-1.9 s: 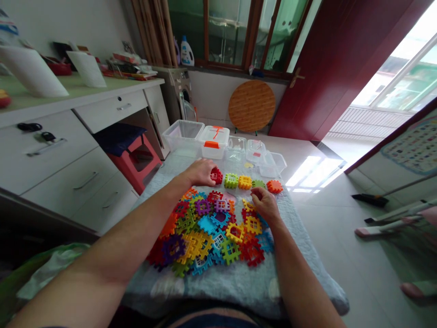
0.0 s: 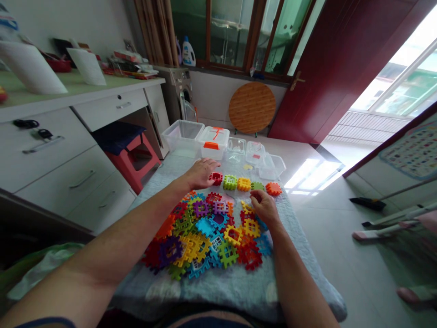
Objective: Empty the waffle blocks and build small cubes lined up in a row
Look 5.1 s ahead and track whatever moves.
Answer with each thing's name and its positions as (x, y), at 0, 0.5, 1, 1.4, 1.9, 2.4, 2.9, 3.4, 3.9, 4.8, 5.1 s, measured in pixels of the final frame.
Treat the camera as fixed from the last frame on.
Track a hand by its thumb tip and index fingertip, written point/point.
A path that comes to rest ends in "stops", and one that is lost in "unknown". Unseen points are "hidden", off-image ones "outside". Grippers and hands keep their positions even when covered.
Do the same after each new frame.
purple window waffle blocks: (202, 209) (202, 209) (202, 209) (202, 209) (203, 208) (214, 204) (218, 207) (218, 206) (198, 170) (202, 173) (202, 174)
left hand: (214, 181)/(220, 168) (175, 194)/(176, 190) (174, 196)/(177, 193) (179, 198)/(178, 188) (199, 215)/(205, 204) (210, 212)/(221, 196) (215, 215)/(221, 201) (214, 215)/(223, 197) (195, 178)/(201, 164) (197, 182)/(203, 176) (197, 183)/(204, 176)
right hand: (253, 197)/(249, 195) (225, 214)/(223, 200) (227, 215)/(222, 201) (221, 219)/(220, 200) (242, 203)/(239, 197) (244, 202)/(241, 197) stops

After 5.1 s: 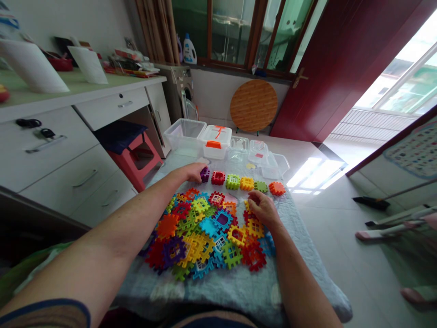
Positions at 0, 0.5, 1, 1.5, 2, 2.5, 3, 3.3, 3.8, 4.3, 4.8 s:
orange waffle block: (229, 208) (229, 208) (229, 208) (234, 207) (240, 205) (238, 205) (242, 208) (240, 209) (255, 198) (278, 187) (277, 187)
left hand: (199, 182)/(206, 175) (199, 182)/(209, 169) (178, 196)/(175, 186) (182, 198)/(181, 191) (179, 199)/(178, 193) stops
right hand: (250, 201)/(247, 198) (258, 198)/(253, 193) (240, 211)/(234, 203) (240, 209)/(234, 203) (242, 211)/(242, 209) (235, 208)/(231, 196) (241, 213)/(240, 203) (238, 218)/(237, 203) (257, 206)/(251, 191) (285, 192)/(279, 181) (284, 192)/(279, 180)

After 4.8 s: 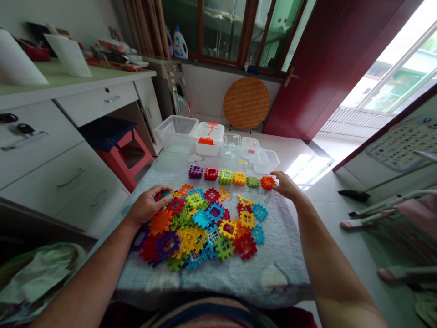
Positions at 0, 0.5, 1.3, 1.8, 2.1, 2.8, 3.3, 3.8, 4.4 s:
solid light blue waffle block: (203, 219) (203, 219) (203, 219) (205, 215) (203, 214) (196, 199) (201, 198) (197, 191) (207, 204)
light blue arch waffle block: (215, 212) (216, 212) (222, 196) (214, 200) (214, 198) (213, 198) (218, 198) (210, 205) hidden
left hand: (172, 196)/(172, 191) (171, 195)/(172, 190) (182, 206)/(188, 198) (196, 218)/(199, 222) (194, 215)/(199, 217) (197, 204)/(201, 193) (200, 204)/(204, 192) (199, 198)/(199, 184) (208, 212)/(209, 198)
right hand: (275, 185)/(269, 175) (220, 222)/(212, 211) (221, 200)/(223, 189) (220, 210)/(217, 193) (222, 206)/(217, 196) (217, 205)/(214, 202) (225, 205)/(218, 191) (218, 212)/(211, 208) (226, 205)/(217, 198)

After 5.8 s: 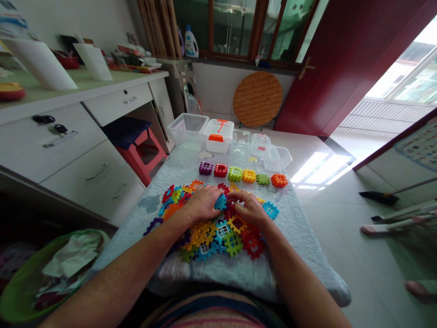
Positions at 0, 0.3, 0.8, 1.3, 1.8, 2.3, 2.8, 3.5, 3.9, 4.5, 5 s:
solid light blue waffle block: (221, 202) (212, 193) (188, 168) stops
red waffle block: (168, 194) (168, 194) (168, 194) (168, 194) (168, 194) (168, 194) (168, 194) (168, 194) (168, 194) (163, 192) (164, 186)
left hand: (219, 210)/(223, 198) (212, 201)/(216, 187) (187, 176)/(190, 166) (188, 175)/(194, 168) (187, 175)/(195, 162) (202, 185)/(204, 188) (204, 188)/(205, 188) (201, 198)/(200, 199) (169, 195)/(173, 191) (169, 198)/(172, 188) (166, 187)/(167, 185)
right hand: (237, 206)/(225, 199) (240, 200)/(232, 194) (241, 200)/(233, 195) (241, 200)/(234, 195) (241, 200)/(234, 194) (240, 200)/(233, 195) (241, 200)/(234, 195) stops

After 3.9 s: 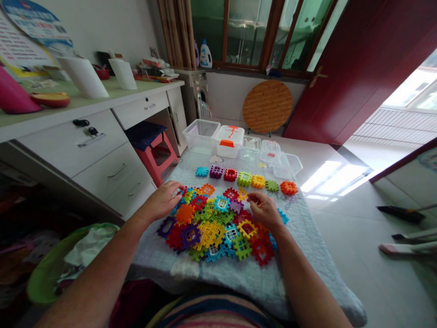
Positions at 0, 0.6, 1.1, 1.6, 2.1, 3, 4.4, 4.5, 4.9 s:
red waffle block: (182, 190) (178, 192) (178, 187) (201, 189) (220, 200) (229, 171) stops
left hand: (182, 195)/(186, 191) (182, 198)/(185, 189) (179, 188)/(180, 186) (197, 185)/(201, 181) (218, 197)/(222, 187) (178, 182)/(178, 181) (193, 197)/(194, 188) (198, 210)/(202, 195) (198, 211)/(207, 195)
right hand: (252, 203)/(246, 198) (252, 203)/(246, 198) (252, 202)/(247, 199) (252, 202)/(247, 198) (221, 211)/(221, 187) (230, 178)/(232, 172) (234, 181)/(233, 170) (239, 190)/(237, 179) (238, 204)/(235, 195)

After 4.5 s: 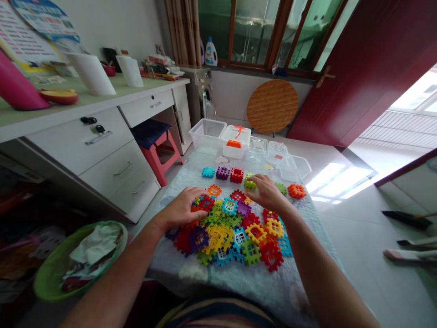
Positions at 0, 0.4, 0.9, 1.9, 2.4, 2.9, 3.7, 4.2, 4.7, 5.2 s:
light blue waffle block: hidden hidden hidden hidden (197, 194) (197, 194) (205, 188) (209, 192) (213, 195) (232, 195)
left hand: (207, 212)/(210, 197) (206, 214)/(214, 197) (213, 211)/(219, 196) (220, 210)/(223, 193) (199, 195)/(206, 188) (194, 200)/(195, 191) (205, 190)/(204, 187) (207, 190)/(206, 190) (213, 191)/(210, 191) (237, 194)/(231, 196)
right hand: (247, 193)/(245, 182) (246, 207)/(243, 198) (235, 216)/(232, 200) (237, 217)/(235, 200) (242, 212)/(239, 200) (242, 212)/(239, 201) (243, 212)/(240, 201) (244, 212)/(240, 201) (241, 212)/(239, 197) (234, 210)/(228, 200)

